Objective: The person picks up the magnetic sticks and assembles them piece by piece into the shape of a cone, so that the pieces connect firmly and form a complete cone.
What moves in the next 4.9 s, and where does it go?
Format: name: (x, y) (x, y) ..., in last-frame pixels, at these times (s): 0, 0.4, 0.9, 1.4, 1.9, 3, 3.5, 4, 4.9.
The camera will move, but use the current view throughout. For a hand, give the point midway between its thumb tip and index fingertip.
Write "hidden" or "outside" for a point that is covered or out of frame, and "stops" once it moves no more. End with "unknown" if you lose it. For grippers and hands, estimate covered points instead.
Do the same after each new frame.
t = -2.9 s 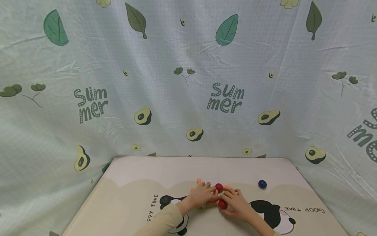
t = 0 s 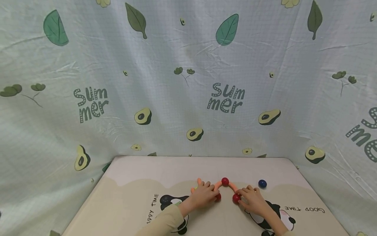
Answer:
curved orange magnetic stick: hidden hidden (209, 197) hidden hidden (213, 193) (221, 195) (226, 198) (231, 202)
left hand: (214, 196) (209, 194) (207, 189) (207, 191) (207, 191) (212, 189) (217, 193) (221, 197) (228, 203)

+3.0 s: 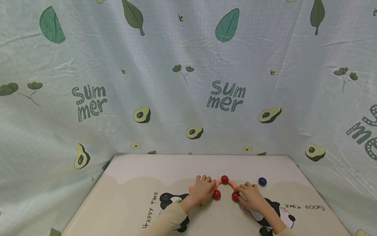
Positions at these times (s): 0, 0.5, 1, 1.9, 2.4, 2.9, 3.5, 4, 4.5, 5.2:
curved orange magnetic stick: (213, 191) (220, 194) (226, 196) (231, 200) (231, 201) (229, 201) (229, 203) (228, 201) stops
left hand: (212, 187) (217, 192) (221, 195) (228, 201) (228, 200) (226, 199) (225, 202) (225, 201) (224, 201) (220, 198)

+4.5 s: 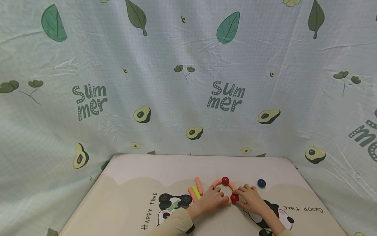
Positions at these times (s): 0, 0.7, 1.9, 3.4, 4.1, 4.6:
straight orange magnetic stick: (193, 195) (193, 195) hidden (196, 199) (197, 196) (201, 185)
left hand: (224, 203) (220, 199) (208, 194) (193, 200) (194, 196) (199, 185)

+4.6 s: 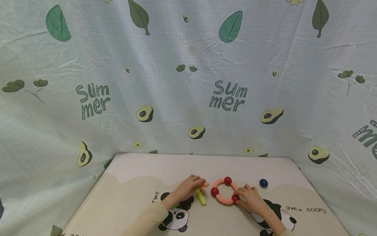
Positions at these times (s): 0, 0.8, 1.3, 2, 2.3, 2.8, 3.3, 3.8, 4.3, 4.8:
straight orange magnetic stick: (202, 185) (218, 174) (228, 170) stops
left hand: (201, 185) (217, 172) (226, 167) (228, 169) (227, 169) (226, 168) (223, 169) (212, 175) (200, 190) (198, 201)

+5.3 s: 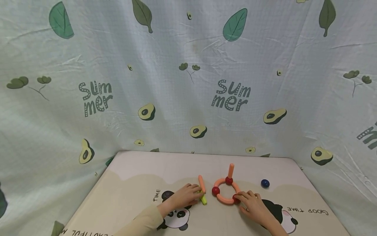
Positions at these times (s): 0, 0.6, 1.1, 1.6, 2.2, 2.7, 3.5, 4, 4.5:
yellow-green magnetic stick: (203, 198) (201, 201) (200, 202) (203, 201) (211, 199) (214, 188) (228, 180) (235, 185) (238, 186)
left hand: (200, 198) (198, 201) (198, 202) (199, 200) (207, 199) (215, 189) (228, 179) (233, 182) (236, 184)
right hand: (234, 202) (234, 202) (234, 202) (234, 202) (235, 198) (230, 206) (224, 217) unknown

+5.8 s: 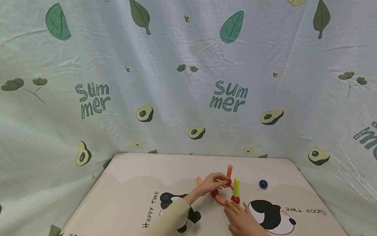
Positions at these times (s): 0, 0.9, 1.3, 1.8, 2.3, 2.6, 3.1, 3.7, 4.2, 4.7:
straight orange magnetic stick: (199, 181) (199, 181) (199, 181) (199, 181) (201, 189) (200, 190) (199, 190) (200, 190) (201, 189) (202, 187)
left hand: (225, 181) (205, 188) (201, 188) (199, 187) (200, 189) (198, 188) (197, 189) (199, 190) (200, 189) (204, 187)

